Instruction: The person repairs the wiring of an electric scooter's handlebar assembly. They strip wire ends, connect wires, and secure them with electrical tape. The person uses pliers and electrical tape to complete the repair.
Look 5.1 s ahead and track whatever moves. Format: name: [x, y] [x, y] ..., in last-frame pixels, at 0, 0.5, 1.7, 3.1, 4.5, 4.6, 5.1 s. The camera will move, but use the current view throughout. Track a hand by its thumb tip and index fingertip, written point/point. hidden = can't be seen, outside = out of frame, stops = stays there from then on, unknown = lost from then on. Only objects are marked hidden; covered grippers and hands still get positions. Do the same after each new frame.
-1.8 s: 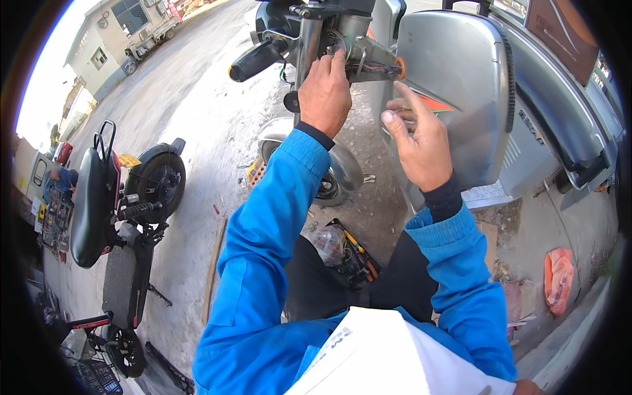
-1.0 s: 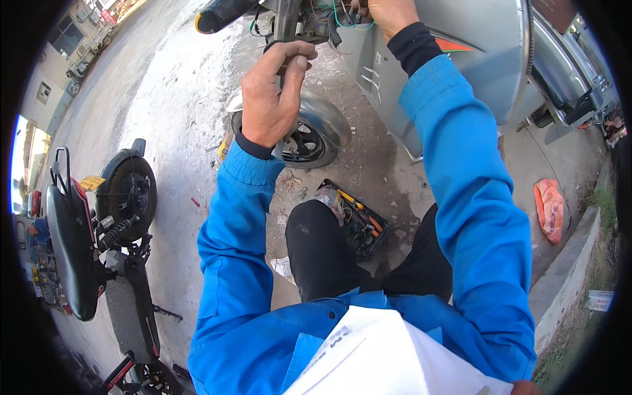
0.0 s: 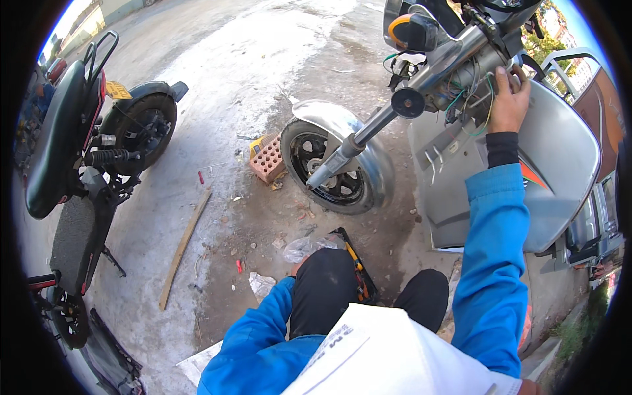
black tool tray with tools and plastic bag: [355, 269] [331, 244] [281, 250] [288, 227] stops
green and yellow wire bundle: [472, 99] [472, 99] [472, 99] [470, 88] [467, 86] [466, 84] [467, 78]
left hand: [309, 258]/[306, 262] [306, 249]/[303, 252] [234, 243]/[225, 232] [459, 127]/[457, 109] [434, 95]/[429, 71] [437, 93]/[430, 68] [438, 107]/[427, 78]
right hand: [496, 65]/[509, 65] [489, 69]/[506, 66] [479, 72]/[496, 66] [480, 76]/[487, 69] [455, 95]/[471, 77] [453, 95]/[470, 76] [458, 94]/[469, 77]

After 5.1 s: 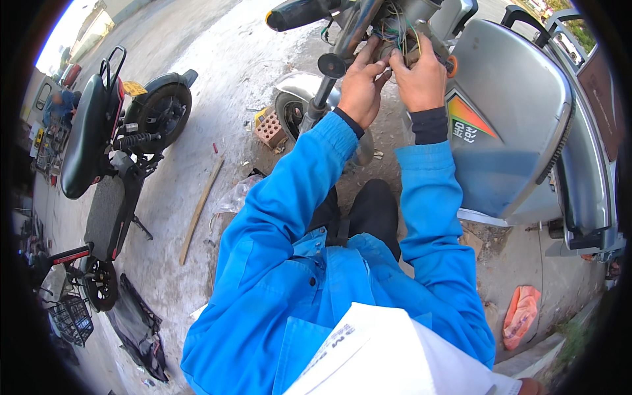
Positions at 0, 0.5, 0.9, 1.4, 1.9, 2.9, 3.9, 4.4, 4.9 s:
green and yellow wire bundle: [401, 32] [412, 35] [406, 37] [397, 41] [398, 37] [404, 34] [406, 18] [407, 16] [396, 21]
left hand: [381, 65]/[375, 39] [381, 75]/[372, 60] [385, 47]/[380, 36] [383, 39]/[377, 30] [380, 44]/[368, 32] [401, 57]/[368, 45] [399, 34]/outside [389, 17]/[382, 2] [403, 42]/[372, 4]
right hand: [396, 49]/[413, 31] [423, 45]/[421, 36] [414, 50]/[414, 37] [406, 60]/[410, 45] [404, 53]/[414, 41] [416, 52]/[424, 36] [423, 20]/[432, 9] [425, 39]/[436, 22] [389, 44]/[390, 26]

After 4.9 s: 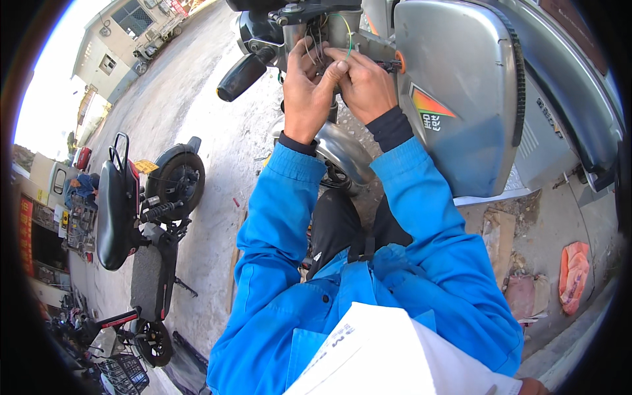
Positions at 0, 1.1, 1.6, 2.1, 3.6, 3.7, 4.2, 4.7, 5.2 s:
green and yellow wire bundle: [336, 41] [326, 44] [334, 41] [320, 45] [315, 50] [312, 51] [315, 68] [320, 57] [320, 50]
left hand: [341, 63]/[304, 39] [323, 70]/[289, 34] [299, 72]/[352, 56] [306, 64]/[314, 45] [313, 90]/[322, 65] [310, 93]/[319, 73] [311, 98]/[315, 88] [306, 65]/[304, 67] [301, 46]/[296, 52]
right hand: [334, 68]/[328, 51] [333, 58]/[333, 51] [339, 73]/[337, 68] [336, 79]/[332, 68] [336, 79]/[334, 61] [337, 74]/[333, 60] [341, 65]/[337, 55] [334, 66]/[337, 53] [336, 58]/[337, 39]

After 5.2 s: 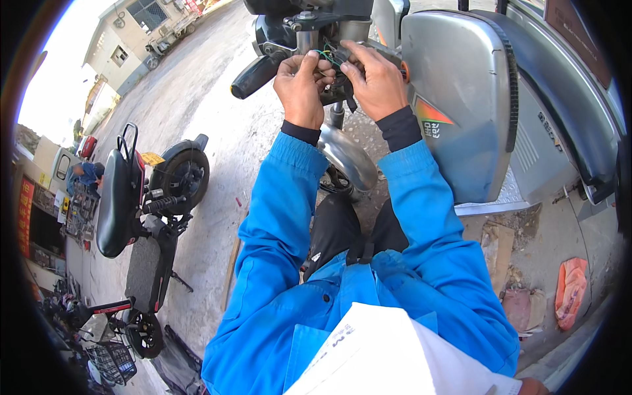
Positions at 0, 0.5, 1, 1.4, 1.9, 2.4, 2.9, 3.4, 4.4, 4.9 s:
green and yellow wire bundle: [330, 56] [328, 54] [327, 46] [332, 51] [329, 61] [330, 64] [322, 67] [312, 77] [329, 72] hidden
left hand: [312, 52]/[308, 57] [322, 61]/[317, 53] [329, 75]/[320, 48] [337, 68]/[324, 49] [322, 64]/[337, 65] [324, 59]/[340, 56] [305, 64]/[330, 56] [321, 74]/[325, 67] [350, 179]/[336, 144] [307, 272]/[306, 268]
right hand: [344, 65]/[347, 48] [339, 57]/[341, 50] [333, 37]/[338, 40] [342, 52]/[341, 49] [342, 73]/[339, 59] [364, 73]/[365, 54] [349, 88]/[349, 72] [370, 98]/[371, 86] [352, 144]/[333, 135] [369, 203]/[362, 199]

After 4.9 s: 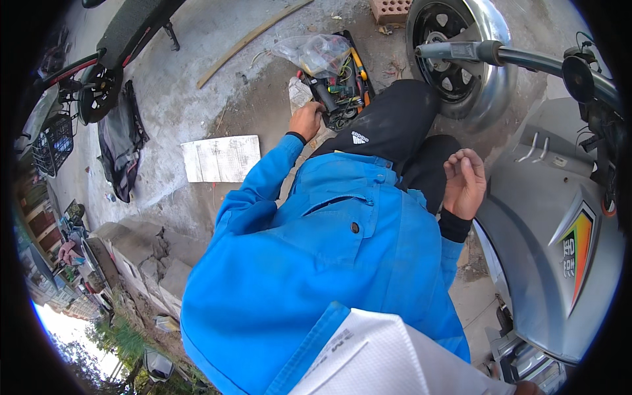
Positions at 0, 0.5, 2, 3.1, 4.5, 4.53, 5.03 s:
roll of black electrical tape: hidden hidden [320, 100] [514, 143] [521, 147] [520, 148] [516, 139]
left hand: [323, 114]/[325, 109] [343, 113]/[345, 108] [326, 110]/[325, 102] [504, 161]/[520, 132] [505, 131]/[517, 124] [504, 129]/[517, 124] [504, 122]/[513, 119]
right hand: [466, 160]/[466, 147] [449, 155]/[448, 145] [466, 193]/[470, 185] [493, 165]/[512, 159] [499, 164]/[521, 157] [499, 164]/[521, 157] [503, 160]/[518, 148]

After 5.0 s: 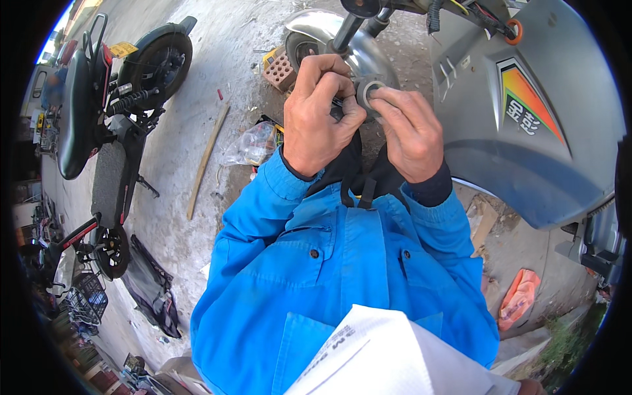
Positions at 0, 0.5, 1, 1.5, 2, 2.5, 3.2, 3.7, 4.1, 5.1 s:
roll of black electrical tape: [370, 95] [370, 98] [352, 99] [340, 116] [343, 117] [348, 122] [360, 123] [365, 100] [390, 74] [381, 64]
left hand: [352, 94]/[346, 88] [343, 109]/[341, 98] [337, 109]/[327, 108] [332, 128]/[317, 128] [333, 135]/[322, 124] [331, 127]/[325, 123] [318, 135]/[332, 137] [306, 112]/[319, 107] [341, 120]/[315, 35] [381, 55]/[396, 47]
right hand: [385, 117]/[376, 99] [383, 118]/[373, 101] [371, 122]/[356, 107] [356, 141]/[346, 125] [356, 141]/[347, 123] [358, 142]/[349, 126] [372, 117]/[361, 108] [391, 98]/[376, 85] [415, 73]/[394, 57] [440, 38]/[446, 14]

